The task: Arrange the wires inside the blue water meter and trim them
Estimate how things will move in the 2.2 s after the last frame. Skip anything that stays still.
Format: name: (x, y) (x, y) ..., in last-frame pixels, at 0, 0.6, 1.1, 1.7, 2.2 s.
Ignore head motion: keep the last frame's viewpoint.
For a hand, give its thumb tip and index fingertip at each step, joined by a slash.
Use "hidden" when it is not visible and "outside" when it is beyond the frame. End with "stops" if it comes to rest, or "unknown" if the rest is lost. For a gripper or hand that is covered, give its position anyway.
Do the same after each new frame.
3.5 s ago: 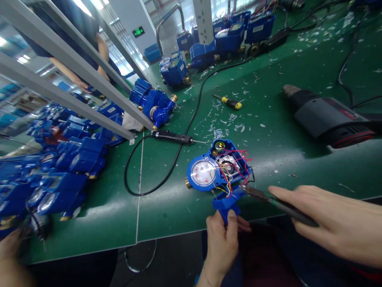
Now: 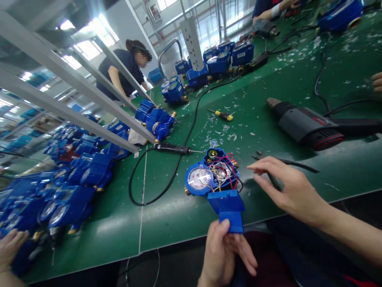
dark-handled cutting pliers: (276, 165) (276, 165) (278, 165) (269, 197) (267, 194)
left hand: (225, 219)/(241, 241) (225, 218)/(239, 239) (223, 219)/(241, 246) (230, 216)/(240, 232) (231, 217)/(239, 232)
right hand: (257, 178)/(249, 172) (244, 186)/(239, 189) (284, 173)/(282, 157) (297, 192)/(261, 178) (297, 189)/(257, 175)

